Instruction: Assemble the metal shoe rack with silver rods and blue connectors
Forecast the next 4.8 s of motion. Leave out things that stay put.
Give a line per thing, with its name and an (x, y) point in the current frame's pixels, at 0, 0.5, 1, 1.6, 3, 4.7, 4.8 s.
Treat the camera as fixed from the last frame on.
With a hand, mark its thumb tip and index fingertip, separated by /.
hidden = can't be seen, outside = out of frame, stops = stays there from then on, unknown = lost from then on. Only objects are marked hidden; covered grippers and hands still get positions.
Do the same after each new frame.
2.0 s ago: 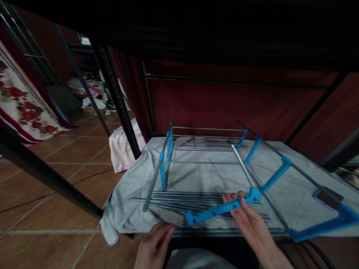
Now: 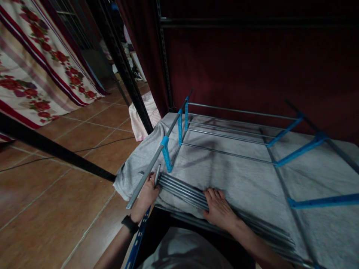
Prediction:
blue connector with short rod: (140, 233) (132, 237) (140, 204) (124, 237) (131, 197) (140, 202) (138, 199)
bunch of silver rods: (216, 209) (216, 209) (210, 210) (212, 218) (208, 229) (185, 226) (185, 226)
left hand: (156, 187)/(160, 174) (161, 183)/(161, 184) (155, 176)/(156, 178) (154, 182)/(156, 184) (164, 180)/(165, 183) (169, 181)/(169, 184) (155, 189)/(156, 188)
right hand: (206, 211)/(203, 194) (202, 212)/(201, 191) (182, 203)/(183, 188) (184, 216)/(180, 202) (171, 212)/(165, 198) (161, 177)/(164, 181) (162, 176)/(164, 179)

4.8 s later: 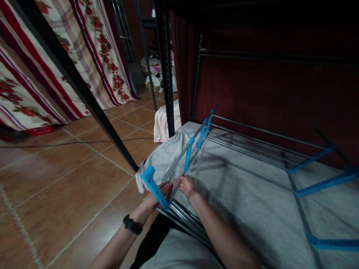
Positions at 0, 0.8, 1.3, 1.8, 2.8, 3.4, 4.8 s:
blue connector with short rod: (156, 190) (158, 188) (159, 195) (160, 195) (162, 195) (163, 190) (160, 180)
left hand: (173, 184)/(173, 185) (160, 191)/(162, 185) (163, 200)/(165, 191) (165, 201)/(164, 187) (167, 185)/(164, 172) (167, 176)/(163, 165) (164, 172)/(162, 163)
right hand: (178, 175)/(179, 178) (181, 177)/(182, 178) (179, 180)/(178, 175) (168, 171)/(166, 167) (168, 170)/(166, 166) (193, 171)/(191, 163) (186, 169)/(184, 165)

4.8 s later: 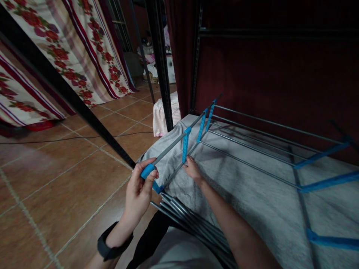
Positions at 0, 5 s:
blue connector with short rod: (153, 181) (150, 189)
partly assembled shoe rack frame: (247, 155) (251, 137)
left hand: (157, 172)/(155, 161) (144, 163)/(154, 161)

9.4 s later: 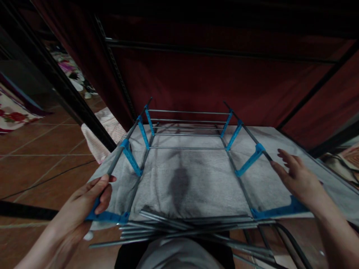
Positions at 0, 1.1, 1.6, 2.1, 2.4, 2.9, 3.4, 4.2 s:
bunch of silver rods: (188, 226) (188, 226) (188, 226) (187, 228) (187, 229) (187, 225) (202, 255) (202, 255)
long silver rod: hidden hidden hidden hidden hidden hidden (179, 213) (160, 185)
left hand: (115, 176)/(114, 185) (87, 200)/(106, 193) (74, 201)/(103, 204) (105, 232)/(109, 221) (165, 225)/(174, 215) (144, 225)/(160, 221) unknown
right hand: (271, 164)/(272, 154) (139, 178)/(137, 176) (140, 179)/(138, 176) (170, 208)/(166, 209) (188, 231)/(184, 230) (176, 231)/(176, 223) (220, 229)/(214, 226) (185, 186)/(182, 187)

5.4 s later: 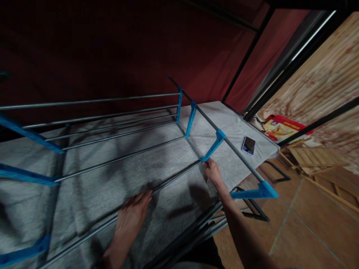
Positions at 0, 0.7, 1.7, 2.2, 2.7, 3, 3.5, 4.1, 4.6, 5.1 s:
partly assembled shoe rack frame: (132, 153) (134, 154) (140, 155) stops
long silver rod: (140, 197) (143, 195) (155, 191) (155, 191) (154, 192) (153, 193) (153, 195) (153, 193) (152, 191) (155, 189)
left hand: (148, 199)/(151, 192) (150, 196)/(151, 189) (151, 199)/(154, 194) (66, 259)/(65, 248) (51, 257)/(46, 245) (50, 257)/(47, 244) (45, 264)/(49, 247) (46, 257)/(50, 251) (44, 252)/(53, 248) (42, 250)/(49, 246)
right hand: (205, 164)/(203, 162) (206, 165)/(202, 162) (193, 180)/(200, 162) (167, 189)/(156, 190) (158, 196)/(145, 194) (94, 233)/(78, 235) (64, 250)/(48, 252) (66, 245)/(51, 247) (65, 244)/(64, 246) (58, 248)/(52, 245)

